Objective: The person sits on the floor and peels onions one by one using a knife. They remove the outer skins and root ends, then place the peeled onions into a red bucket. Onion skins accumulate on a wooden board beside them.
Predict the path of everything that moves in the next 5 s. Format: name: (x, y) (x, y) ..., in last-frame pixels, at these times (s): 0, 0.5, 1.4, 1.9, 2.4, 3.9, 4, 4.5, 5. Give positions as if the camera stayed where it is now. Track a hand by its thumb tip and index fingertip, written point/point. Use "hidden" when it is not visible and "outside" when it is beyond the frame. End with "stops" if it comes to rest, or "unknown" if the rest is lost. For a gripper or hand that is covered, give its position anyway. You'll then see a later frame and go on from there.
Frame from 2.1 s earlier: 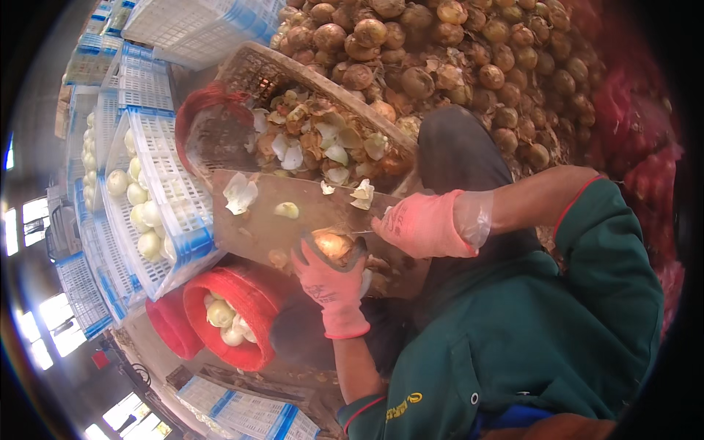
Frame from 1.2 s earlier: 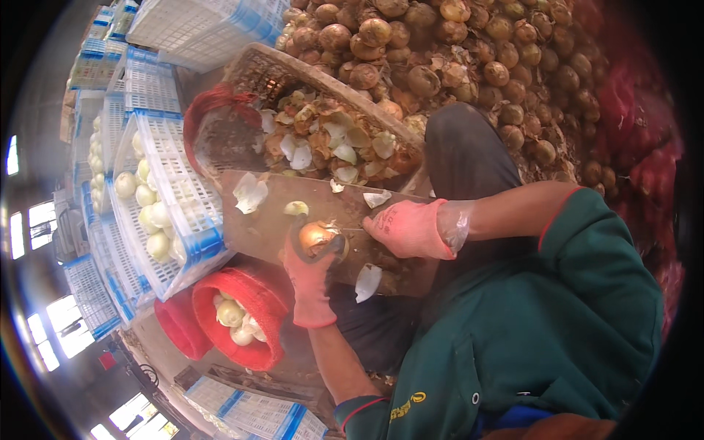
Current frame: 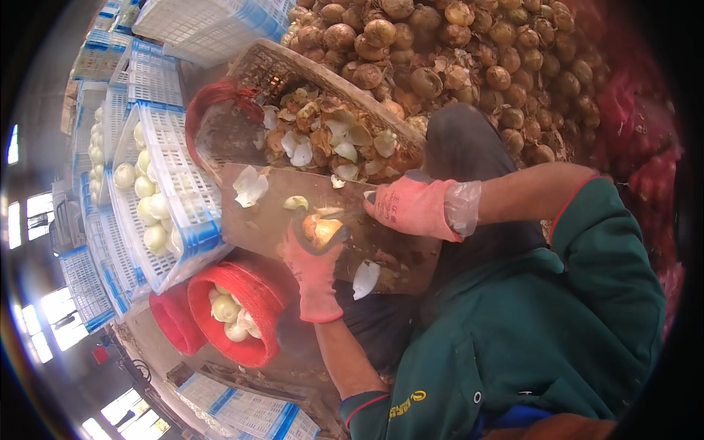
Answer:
onion: (322, 231) (321, 235) (329, 243) (338, 229) (337, 236) (331, 238) (331, 236) (329, 233) (325, 229)
knife with dark handle: (363, 198) (353, 224) (310, 221) (312, 161) (361, 77) (346, 215) (345, 212) (383, 212) (369, 220)
left hand: (336, 237)/(300, 215) (341, 242)/(297, 223) (359, 235)/(309, 218) (368, 234)/(308, 212) (368, 247)/(315, 226) (350, 232)/(302, 230) (349, 232)/(301, 229) (347, 234)/(299, 225) (339, 233)/(294, 224)
right hand: (403, 215)/(371, 201) (382, 245)/(363, 235) (338, 247)/(324, 226) (343, 197)/(340, 184) (367, 116)/(381, 97) (405, 245)/(369, 218) (385, 237)/(365, 214) (424, 230)/(408, 207) (432, 232)/(400, 208)

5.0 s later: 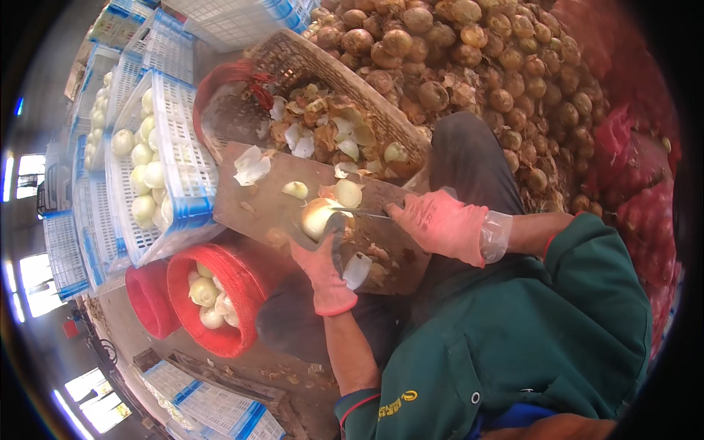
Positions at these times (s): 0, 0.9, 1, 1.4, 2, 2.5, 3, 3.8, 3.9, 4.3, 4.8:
onion: (321, 218) (330, 215) (332, 216) (339, 217) (335, 218) (337, 218) (333, 219) (356, 225) (363, 226) (356, 237) (348, 246)
knife with dark handle: (367, 213) (367, 191) (370, 192) (384, 155) (332, 198) (322, 127) (330, 210) (320, 151) (326, 146) (323, 187) (322, 213)
left hand: (335, 224)/(290, 209) (352, 221)/(297, 196) (355, 222)/(297, 194) (360, 229)/(306, 194) (356, 225)/(315, 197) (360, 226)/(297, 196) (356, 219)/(298, 192) (387, 238)/(325, 203) (390, 243)/(331, 206) (381, 252)/(322, 217) (371, 247)/(312, 227)
right hand: (428, 231)/(399, 205) (412, 187)/(389, 174) (418, 186)/(394, 175) (416, 187)/(393, 178) (355, 214)/(342, 196) (350, 161)/(339, 152) (361, 213)/(343, 195) (344, 175)/(337, 172) (346, 165)/(338, 162) (340, 205)/(329, 185) (345, 223)/(346, 210)

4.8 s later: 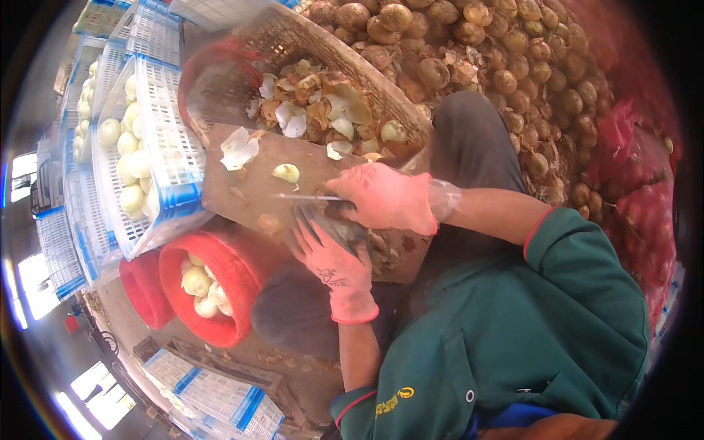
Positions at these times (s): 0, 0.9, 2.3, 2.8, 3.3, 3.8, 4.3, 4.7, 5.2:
onion: (344, 232) (352, 240) (328, 206) (331, 201) (338, 211) (340, 208) stops
knife with dark handle: (317, 197) (331, 215) (348, 206) (361, 169) (333, 164) (358, 155) (367, 198) (382, 166) (337, 153)
left hand: (368, 234)/(306, 212) (369, 264)/(322, 243) (311, 214)/(286, 201) (318, 208)/(292, 196) (341, 223)/(305, 201) (353, 222)/(305, 200) (369, 228)/(317, 196) (367, 222)/(314, 194) (363, 222)/(306, 197)
right hand: (341, 208)/(342, 193) (372, 218)/(357, 208) (404, 233)/(368, 197) (388, 202)/(376, 176) (362, 191)/(352, 173) (394, 180)/(388, 157) (432, 201)/(394, 181) (424, 189)/(409, 172) (347, 183)/(350, 170)

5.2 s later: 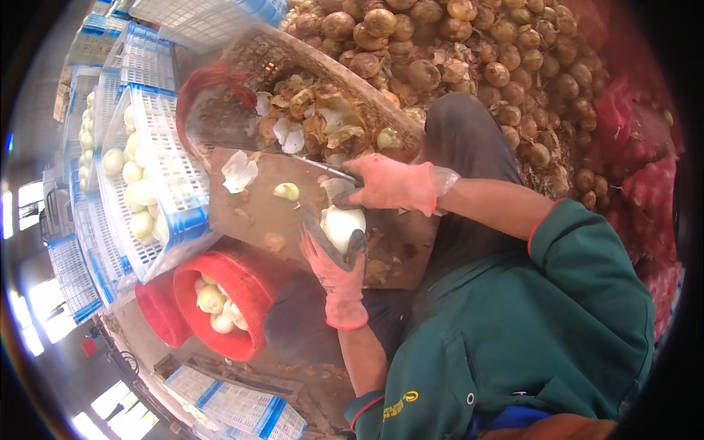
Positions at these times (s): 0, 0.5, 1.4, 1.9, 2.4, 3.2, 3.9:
onion: (343, 225) (331, 239) (311, 268) (307, 270) (321, 271) (314, 283) (325, 285)
knife with dark handle: (330, 169) (319, 177) (324, 176) (319, 146) (323, 211) (323, 280) (338, 286)
left hand: (363, 234)/(306, 215) (344, 250)/(301, 237) (312, 310)/(298, 254) (298, 315)/(297, 253) (331, 317)/(306, 254) (320, 322)/(290, 259) (332, 326)/(293, 256)
right hand: (342, 198)/(345, 184) (333, 213)/(327, 207) (357, 208)/(342, 186) (348, 191)/(334, 171) (348, 253)/(323, 230) (376, 263)/(355, 245) (389, 252)/(363, 240)

